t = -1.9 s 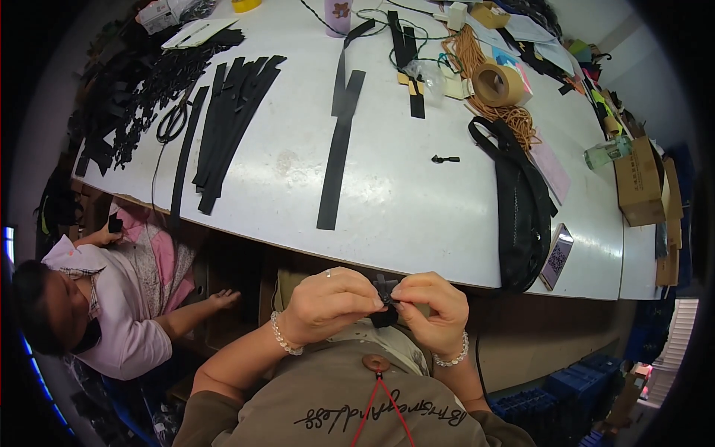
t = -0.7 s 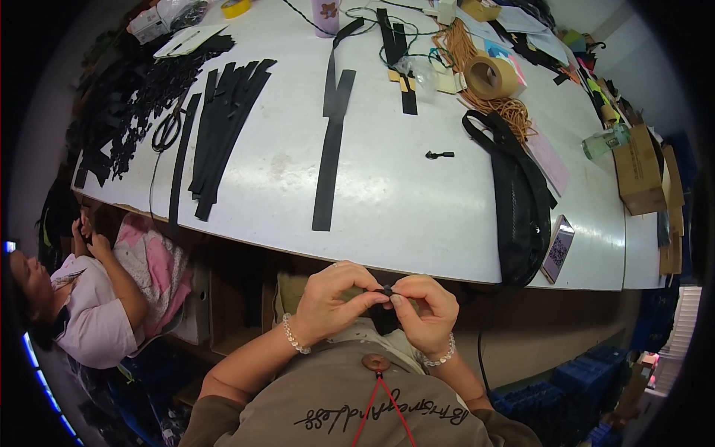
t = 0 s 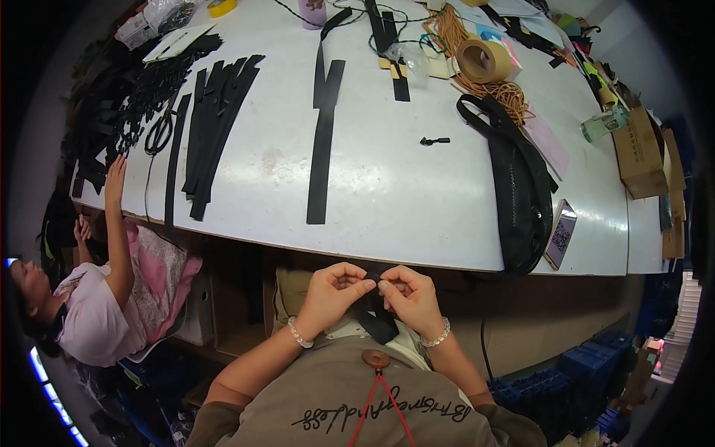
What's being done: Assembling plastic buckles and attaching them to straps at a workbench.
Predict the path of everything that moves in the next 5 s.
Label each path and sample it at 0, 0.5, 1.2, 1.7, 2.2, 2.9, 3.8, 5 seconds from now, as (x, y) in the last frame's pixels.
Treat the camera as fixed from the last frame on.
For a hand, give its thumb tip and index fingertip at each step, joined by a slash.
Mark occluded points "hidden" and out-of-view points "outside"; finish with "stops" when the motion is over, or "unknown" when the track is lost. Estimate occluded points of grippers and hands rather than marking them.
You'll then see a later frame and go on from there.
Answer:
black zipper tape strap: (375, 321) (364, 318) (357, 319) (358, 319) (357, 320) (356, 322) (373, 301) (362, 294)
left hand: (370, 283)/(367, 280) (366, 271)/(369, 272) (365, 268)/(367, 274) (367, 270)/(372, 274) (367, 269)/(371, 273) (365, 288)/(363, 280) (370, 293)/(368, 282) (366, 271)/(370, 274)
right hand: (381, 285)/(381, 284) (374, 274)/(372, 279) (378, 271)/(377, 272) (381, 268)/(381, 271) (377, 269)/(376, 270) (383, 288)/(381, 281) (392, 291)/(391, 284) (378, 269)/(378, 271)

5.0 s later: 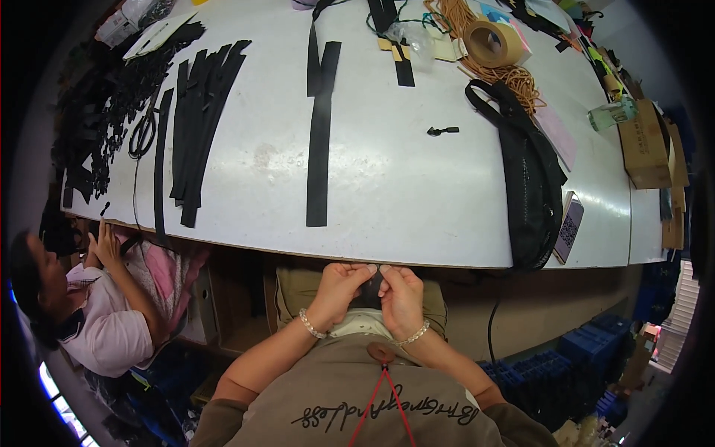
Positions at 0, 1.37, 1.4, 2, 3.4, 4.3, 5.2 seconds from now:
black zipper tape strap: (368, 294) (382, 303) (382, 303) (388, 307) (366, 324) (365, 288) (361, 314)
left hand: (371, 269)/(375, 272) (384, 284)/(382, 282) (382, 283)/(380, 281) (389, 271)/(379, 285) (353, 295)/(362, 286) (353, 294)/(358, 279) (348, 291)/(349, 288)
right hand: (384, 267)/(384, 270) (384, 290)/(375, 275) (383, 288)/(375, 275) (381, 291)/(373, 289) (384, 288)/(385, 286) (378, 290)/(379, 287) (359, 295)/(347, 290)

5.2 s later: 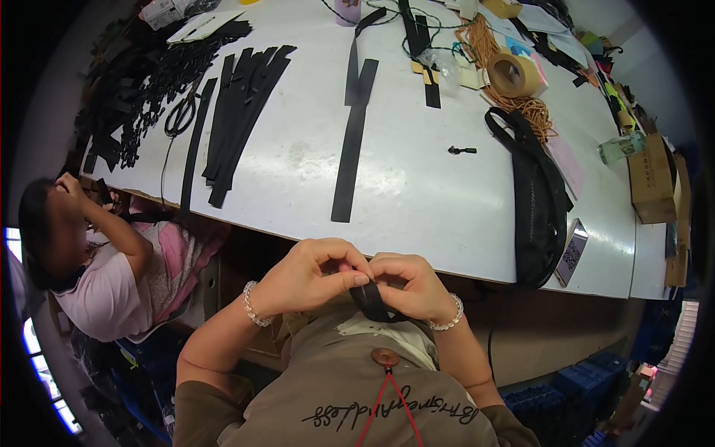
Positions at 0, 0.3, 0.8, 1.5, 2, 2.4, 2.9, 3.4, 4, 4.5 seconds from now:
black zipper tape strap: (373, 304) (369, 307) (366, 333) (372, 317) (387, 272) (386, 272) (385, 288) (377, 306) (384, 313) (385, 310)
left hand: (364, 279)/(365, 278) (366, 279)/(367, 283) (362, 308)/(367, 313) (365, 286)/(367, 293) (379, 288)/(381, 280) (374, 287)/(376, 286) (383, 284)/(385, 273) (368, 283)/(366, 280) (374, 290)/(372, 297) (376, 297)/(375, 292)
right hand: (372, 287)/(363, 281) (373, 292)/(367, 285) (372, 321)/(370, 317) (375, 305)/(377, 298) (398, 277)/(399, 268) (396, 278)/(397, 268) (394, 281)/(389, 268) (377, 292)/(375, 293) (381, 305)/(376, 303) (378, 292)/(376, 294)

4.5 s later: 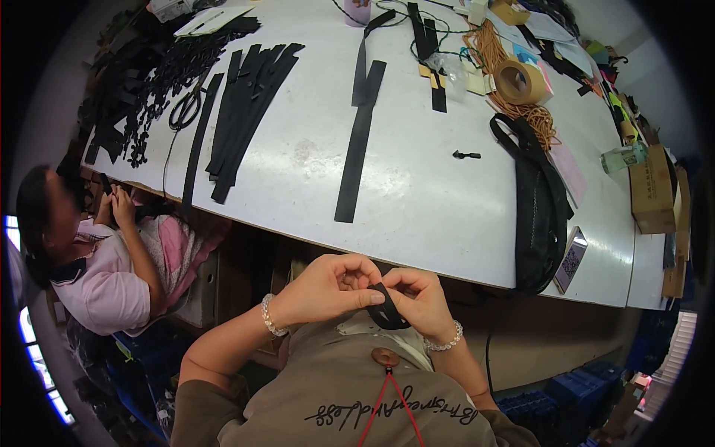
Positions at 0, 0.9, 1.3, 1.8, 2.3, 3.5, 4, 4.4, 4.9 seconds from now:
black zipper tape strap: (387, 311) (386, 298) (382, 296) (380, 292) (393, 281) (383, 288) (381, 292) (386, 284) (387, 282)
left hand: (379, 297)/(377, 293) (382, 268)/(383, 274) (380, 271)/(384, 276) (376, 261)/(379, 272) (389, 264)/(395, 263) (382, 273)/(384, 268) (385, 288)/(384, 278) (381, 299)/(377, 286) (378, 301)/(380, 296)
right hand: (381, 293)/(378, 295) (385, 278)/(381, 282) (384, 282)/(382, 282) (384, 278)/(377, 274) (397, 275)/(391, 268) (394, 290)/(395, 287) (390, 294)/(393, 291) (398, 294)/(402, 288) (401, 300)/(406, 292)

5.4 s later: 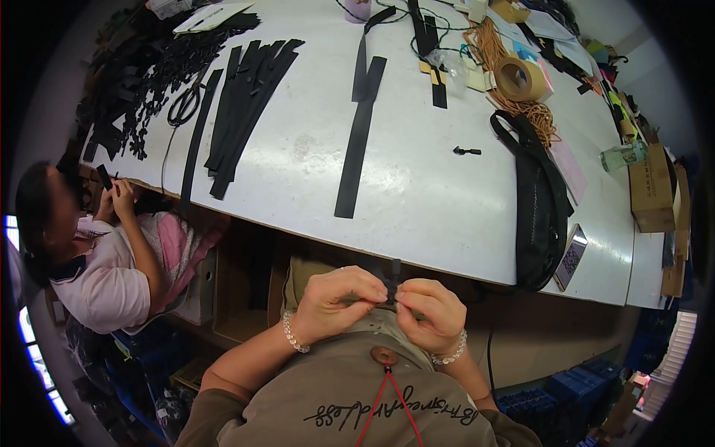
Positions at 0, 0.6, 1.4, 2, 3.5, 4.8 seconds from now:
left hand: (375, 302)/(378, 299) (377, 303)/(378, 297) (380, 302)/(382, 292) (378, 305)/(380, 300) (388, 282)/(395, 271) (393, 293)/(393, 288)
right hand: (401, 301)/(404, 297) (399, 302)/(402, 299) (400, 299)/(402, 293) (396, 305)/(399, 301) (398, 286)/(402, 284) (402, 294)/(409, 283)

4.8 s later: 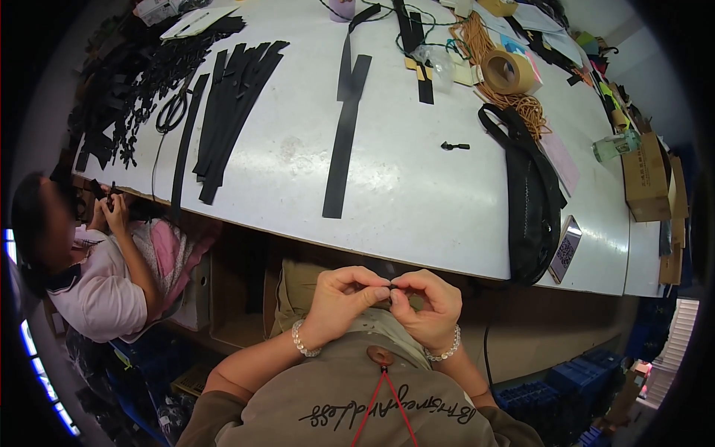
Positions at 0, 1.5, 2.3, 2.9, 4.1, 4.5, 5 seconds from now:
black zipper tape strap: (385, 276) (389, 288) (400, 285) (397, 282) (396, 274) (391, 279) (387, 282)
black zipper slider with pull tab: (391, 284) (395, 274) (401, 261) (405, 252) (388, 252) (380, 252) (379, 255)
left hand: (384, 291)/(384, 287) (384, 277)/(390, 273) (394, 276)/(396, 267) (394, 271)/(394, 265) (382, 258)/(384, 243) (371, 255)/(379, 243) (369, 257)/(376, 249)
right hand: (393, 292)/(399, 281) (394, 289)/(399, 278) (406, 276)/(412, 262) (406, 272)/(409, 262) (399, 283)/(407, 275) (402, 269)/(402, 265) (398, 271)/(400, 277)

